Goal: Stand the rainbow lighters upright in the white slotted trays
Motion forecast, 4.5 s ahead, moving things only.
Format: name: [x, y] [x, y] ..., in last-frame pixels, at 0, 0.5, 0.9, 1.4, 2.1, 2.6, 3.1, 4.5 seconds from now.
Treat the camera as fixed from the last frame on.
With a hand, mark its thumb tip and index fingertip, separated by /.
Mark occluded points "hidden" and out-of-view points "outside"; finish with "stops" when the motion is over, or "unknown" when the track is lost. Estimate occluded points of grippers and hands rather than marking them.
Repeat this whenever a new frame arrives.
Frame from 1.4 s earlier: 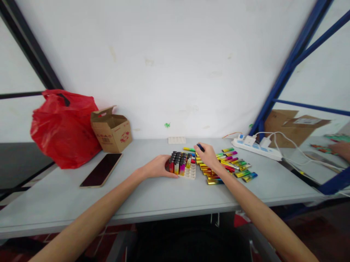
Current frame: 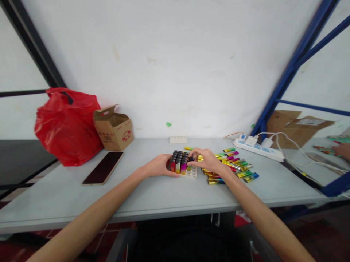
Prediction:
green and gold lighter: [229, 150] [229, 150] [229, 150] [229, 150] [227, 148] [226, 148] [200, 138] hidden
right hand: [188, 164]/[190, 159] [188, 164]/[190, 157] [188, 164]/[190, 156] [187, 162]/[189, 157] [207, 144]/[205, 144] [224, 149]/[223, 148] [202, 135]/[201, 136] unknown

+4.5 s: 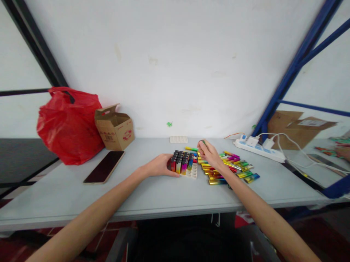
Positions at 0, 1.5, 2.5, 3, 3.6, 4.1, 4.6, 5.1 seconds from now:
magenta and gold lighter: hidden hidden [225, 142] [204, 144] [205, 148] [202, 149] [191, 167] [190, 168]

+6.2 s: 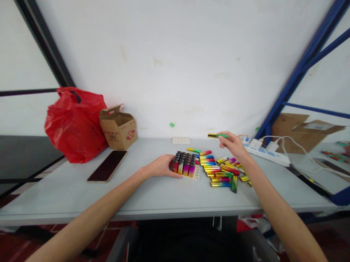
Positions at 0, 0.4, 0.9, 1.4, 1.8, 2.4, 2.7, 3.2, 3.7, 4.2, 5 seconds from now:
green and gold lighter: [218, 135] [206, 145] [207, 149] [200, 151] [198, 160] stops
red and gold lighter: [206, 153] hidden hidden hidden hidden hidden hidden [207, 154] [210, 147] [208, 144] [206, 151]
right hand: [219, 138]/[217, 136] [205, 139]/[203, 142] [204, 142]/[208, 154] [200, 147]/[197, 149] [196, 156]/[200, 155] [197, 164]/[202, 162] [197, 161]/[200, 161] [203, 154]/[202, 155] [209, 149]/[207, 147] [209, 141]/[208, 142] unknown

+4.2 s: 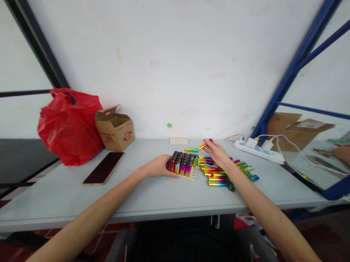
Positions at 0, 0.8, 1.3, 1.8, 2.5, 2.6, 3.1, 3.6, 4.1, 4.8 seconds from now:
red and gold lighter: [205, 144] [203, 150] [201, 155] [195, 162] stops
green and gold lighter: [191, 150] [191, 150] [191, 150] [191, 150] [191, 150] [191, 150] [191, 150] [195, 145] [209, 140] [204, 154]

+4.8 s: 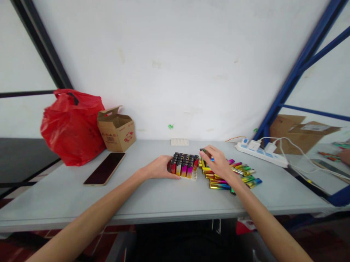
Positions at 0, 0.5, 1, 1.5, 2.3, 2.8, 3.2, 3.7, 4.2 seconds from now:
green and gold lighter: [206, 156] [196, 167] [195, 167] [195, 167] [195, 167] [195, 167] [195, 167] hidden hidden
blue and gold lighter: hidden hidden hidden [206, 148] [211, 142] [209, 142] [205, 163] [201, 166] [201, 166]
right hand: [200, 153]/[204, 159] [195, 168]/[197, 169] [202, 155]/[200, 154] [203, 149]/[202, 149] [204, 138]/[208, 147] [205, 140]/[203, 146] [199, 164]/[203, 168] [196, 169]/[199, 171] [196, 169]/[199, 173]

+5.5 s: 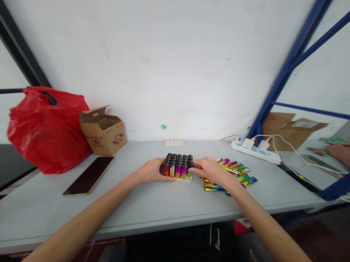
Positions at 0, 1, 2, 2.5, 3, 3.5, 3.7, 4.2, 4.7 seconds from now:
white slotted tray of lighters: [178, 169] [178, 168] [179, 167] [179, 166] [180, 166] [179, 166] [179, 166] [164, 167] hidden
magenta and gold lighter: [184, 172] [183, 172] [185, 171] [185, 170] [186, 170] [186, 170] [186, 170] [166, 171] hidden
silver and gold lighter: hidden [209, 141] [201, 148] [203, 148] [197, 168] [191, 169] [192, 169] [171, 172] hidden
small bunch of rainbow lighters: hidden [201, 164] [201, 164] [201, 164] hidden hidden hidden [183, 157] [195, 160]
left hand: [174, 180]/[170, 167] [174, 180]/[170, 167] [175, 179]/[169, 167] [176, 178]/[169, 166] [177, 179]/[170, 166] [176, 178]/[170, 166] [176, 179]/[170, 165] [155, 177]/[156, 165] unknown
right hand: [187, 172]/[195, 176] [208, 141]/[208, 139] [199, 140]/[204, 152] [202, 140]/[196, 148] [193, 169]/[198, 170] [188, 171]/[197, 172] [188, 171]/[199, 172] [182, 162]/[181, 156] [195, 165]/[192, 161]

